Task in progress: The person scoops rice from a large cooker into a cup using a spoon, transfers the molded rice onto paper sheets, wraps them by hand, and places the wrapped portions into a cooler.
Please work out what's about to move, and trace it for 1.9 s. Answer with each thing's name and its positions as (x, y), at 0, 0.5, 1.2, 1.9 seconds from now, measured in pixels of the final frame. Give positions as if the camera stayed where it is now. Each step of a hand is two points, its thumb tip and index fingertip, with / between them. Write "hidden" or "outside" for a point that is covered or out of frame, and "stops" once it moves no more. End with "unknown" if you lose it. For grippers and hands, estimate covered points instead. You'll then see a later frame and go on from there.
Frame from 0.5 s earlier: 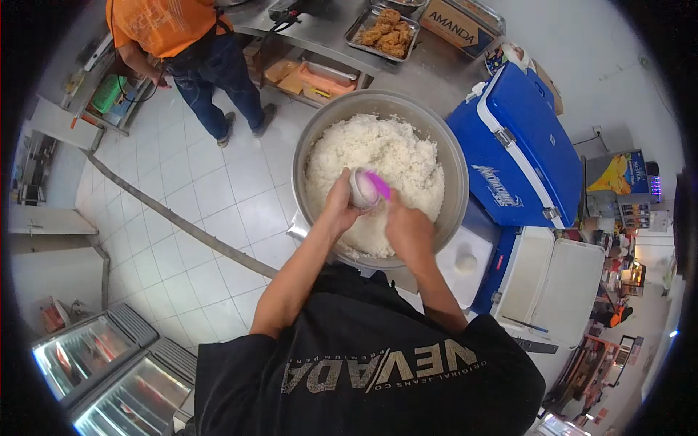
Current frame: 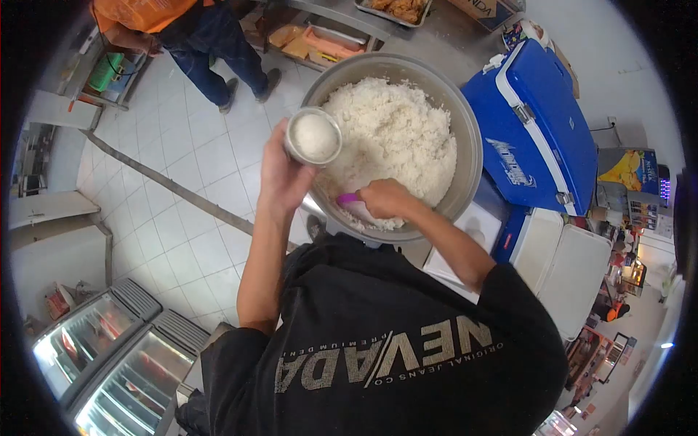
small round rice mold cup: (313, 136) (314, 155) (369, 147) (339, 183)
purple plastic rice spoon: (351, 201) (397, 192) (387, 148) (384, 196)
left hand: (287, 121)/(314, 114) (288, 143)/(312, 135) (350, 130)/(371, 128) (317, 162)/(340, 157)
right hand: (369, 201)/(367, 198) (418, 190)/(405, 187) (400, 171)/(396, 171) (376, 218)/(408, 171)

